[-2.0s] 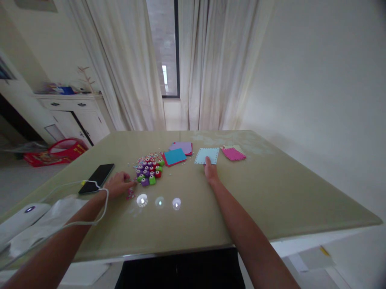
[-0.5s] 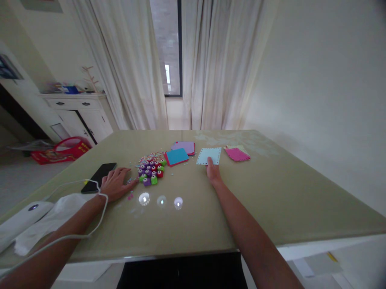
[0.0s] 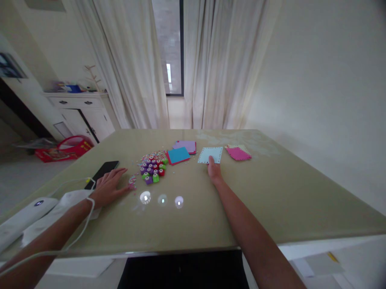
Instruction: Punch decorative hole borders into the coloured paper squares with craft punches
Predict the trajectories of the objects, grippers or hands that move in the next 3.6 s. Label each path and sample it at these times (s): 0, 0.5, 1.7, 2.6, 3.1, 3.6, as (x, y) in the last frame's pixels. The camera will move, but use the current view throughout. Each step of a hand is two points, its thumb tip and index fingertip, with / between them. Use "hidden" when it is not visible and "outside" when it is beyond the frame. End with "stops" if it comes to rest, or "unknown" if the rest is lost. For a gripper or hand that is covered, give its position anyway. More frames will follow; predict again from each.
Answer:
left hand: (131, 185)/(128, 170) (136, 180)/(132, 169) (136, 170)/(131, 160) (139, 164)/(140, 163) (150, 159)/(153, 158) (151, 149)/(151, 152)

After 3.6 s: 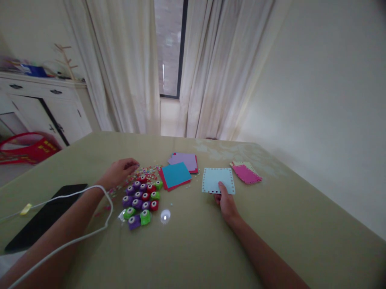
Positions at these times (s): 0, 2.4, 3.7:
light blue punched paper square: (218, 181) hidden (202, 190)
left hand: (140, 166)/(139, 168) (202, 223)/(181, 242) (197, 204)/(190, 207)

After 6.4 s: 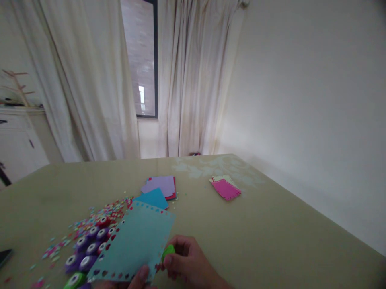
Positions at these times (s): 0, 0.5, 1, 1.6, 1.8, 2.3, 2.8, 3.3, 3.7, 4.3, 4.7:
light blue punched paper square: hidden (132, 239) (135, 238) (142, 241) (144, 243) (142, 244) (141, 245) (143, 243) (142, 242) (143, 244) (147, 250)
green craft punch: (168, 253) (173, 251) (171, 253) (175, 245) stops
right hand: (164, 262)/(164, 258) (161, 261)/(163, 253) (168, 255)/(163, 254) (176, 242)/(174, 244) (176, 242)/(174, 246) (174, 245)/(172, 245) (173, 246)/(172, 248) (175, 241)/(174, 250) (174, 243)/(172, 248) (174, 245)/(174, 252) (174, 241)/(176, 247)

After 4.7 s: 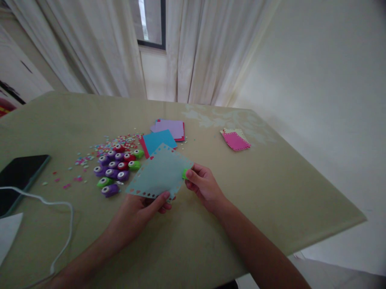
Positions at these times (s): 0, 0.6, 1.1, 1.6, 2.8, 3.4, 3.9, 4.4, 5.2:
light blue punched paper square: (160, 173) (161, 174) (160, 175) (162, 181) (73, 148) (114, 160) (124, 161) (134, 167) (138, 172)
green craft punch: (186, 174) (185, 175) (184, 177) (184, 179) (185, 171) (201, 153) stops
red craft punch: hidden hidden hidden (144, 177) (144, 177) (158, 177) (167, 177) (175, 163) (172, 168)
left hand: (170, 194)/(167, 201) (171, 195)/(167, 205) (171, 195)/(167, 206) (171, 195)/(167, 209) (110, 157)/(118, 169) (134, 172)/(146, 183) (139, 173)/(146, 181) (154, 177)/(155, 185) (155, 181)/(157, 188)
right hand: (185, 171)/(185, 176) (185, 169)/(187, 178) (183, 171)/(186, 179) (182, 171)/(186, 181) (180, 173)/(179, 167) (182, 165)/(180, 152) (159, 182)/(162, 170) (174, 164)/(175, 159) (171, 168)/(170, 164)

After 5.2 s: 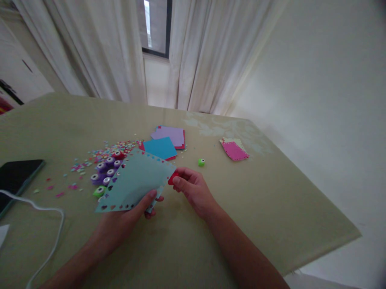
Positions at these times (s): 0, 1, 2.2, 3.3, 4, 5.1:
light blue punched paper square: (137, 181) (136, 180) (140, 184) hidden (146, 186) (93, 167)
right hand: (172, 179)/(171, 174) (172, 180)/(171, 173) (172, 179)/(172, 173) (171, 178)/(172, 176) (171, 179)/(172, 179) (185, 168)/(183, 167)

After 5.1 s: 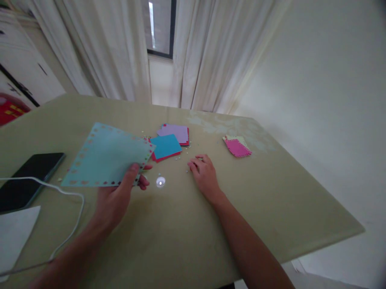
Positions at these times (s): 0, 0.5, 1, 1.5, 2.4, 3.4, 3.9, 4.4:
light blue punched paper square: (110, 157) (111, 153) (117, 153) (172, 159) hidden (176, 184) (176, 184) (176, 189)
stack of punched paper squares, pink and pale green: (237, 146) (237, 146) (237, 146) (237, 146) hidden (173, 172) (174, 176) (175, 179)
red craft punch: hidden (195, 164) (201, 160) stops
left hand: (139, 164)/(147, 169) (140, 164)/(147, 173) (141, 165)/(147, 174) (168, 182)/(168, 185) (166, 177)/(166, 178) (165, 181)/(164, 176) (170, 185)/(158, 161) (173, 190)/(162, 164)
right hand: (190, 163)/(188, 162) (171, 176)/(168, 165) (196, 161)/(199, 151) (200, 155)/(200, 161) unknown

